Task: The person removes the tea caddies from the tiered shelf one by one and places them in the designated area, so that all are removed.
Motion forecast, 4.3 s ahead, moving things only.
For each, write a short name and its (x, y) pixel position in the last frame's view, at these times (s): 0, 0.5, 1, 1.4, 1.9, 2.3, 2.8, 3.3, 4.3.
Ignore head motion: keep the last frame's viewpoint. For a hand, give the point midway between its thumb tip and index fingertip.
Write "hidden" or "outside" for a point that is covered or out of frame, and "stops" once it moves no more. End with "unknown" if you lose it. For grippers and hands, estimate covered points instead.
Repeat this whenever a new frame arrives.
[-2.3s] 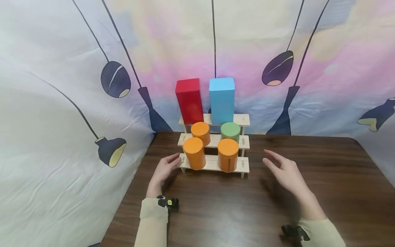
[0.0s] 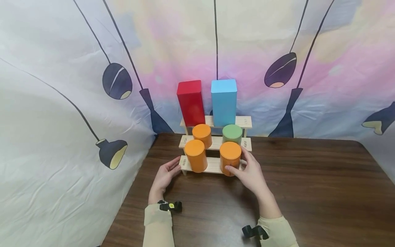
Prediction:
tall orange cylindrical tea caddy: (230, 158) (230, 159) (230, 159) (230, 160) (230, 161) (231, 162) (231, 163) (231, 163) (242, 162)
right hand: (227, 156) (228, 156) (227, 157) (226, 158) (227, 159) (227, 159) (228, 160) (228, 160) (239, 161)

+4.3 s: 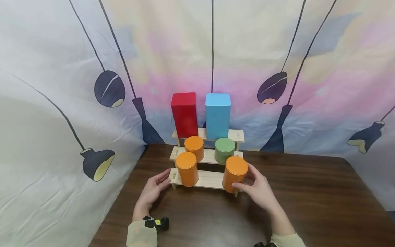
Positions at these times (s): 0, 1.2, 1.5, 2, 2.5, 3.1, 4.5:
tall orange cylindrical tea caddy: (235, 174) (260, 169) (263, 170) (262, 169) (260, 166) (257, 165) (253, 157)
right hand: (231, 173) (259, 166) (262, 167) (261, 167) (258, 162) (255, 162) (251, 156)

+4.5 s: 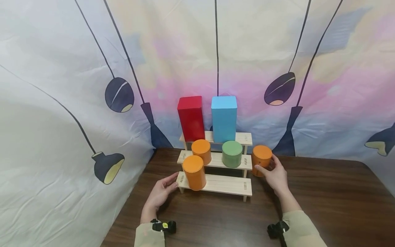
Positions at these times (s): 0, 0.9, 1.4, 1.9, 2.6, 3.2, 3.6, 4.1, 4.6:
right hand: (260, 159) (266, 163) (276, 157) (278, 157) (277, 158) (271, 159) (263, 159) (245, 164) (211, 170)

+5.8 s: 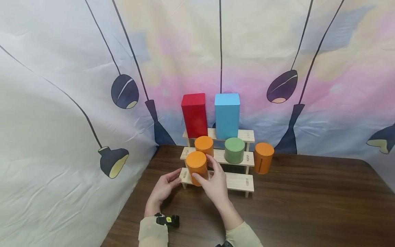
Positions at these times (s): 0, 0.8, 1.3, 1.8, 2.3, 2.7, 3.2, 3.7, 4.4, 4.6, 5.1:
tall orange cylindrical tea caddy: (197, 168) (197, 169) (197, 169) (197, 169) (196, 169) (197, 170) (196, 171) (202, 170) (228, 171) (236, 172) (260, 162)
right hand: (195, 164) (194, 166) (194, 167) (194, 167) (194, 167) (194, 167) (193, 168) (199, 167) (225, 170) (232, 170) (259, 161)

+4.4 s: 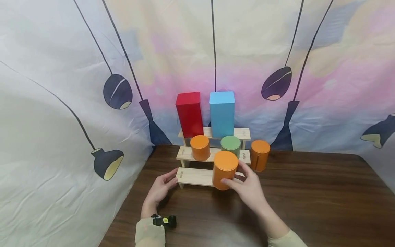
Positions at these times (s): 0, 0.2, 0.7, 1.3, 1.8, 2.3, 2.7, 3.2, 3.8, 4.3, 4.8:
tall orange cylindrical tea caddy: (225, 170) (232, 171) (257, 160) (274, 155) (286, 154) (286, 158) (283, 161) (281, 161) stops
right hand: (222, 169) (229, 169) (255, 159) (273, 153) (286, 151) (287, 155) (283, 157) (281, 159) stops

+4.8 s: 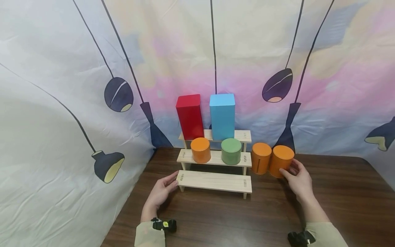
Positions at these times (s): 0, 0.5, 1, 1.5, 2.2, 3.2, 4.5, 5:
right hand: (283, 163) (283, 164) (286, 161) (291, 154) (280, 153) (234, 151) (227, 150) (227, 151)

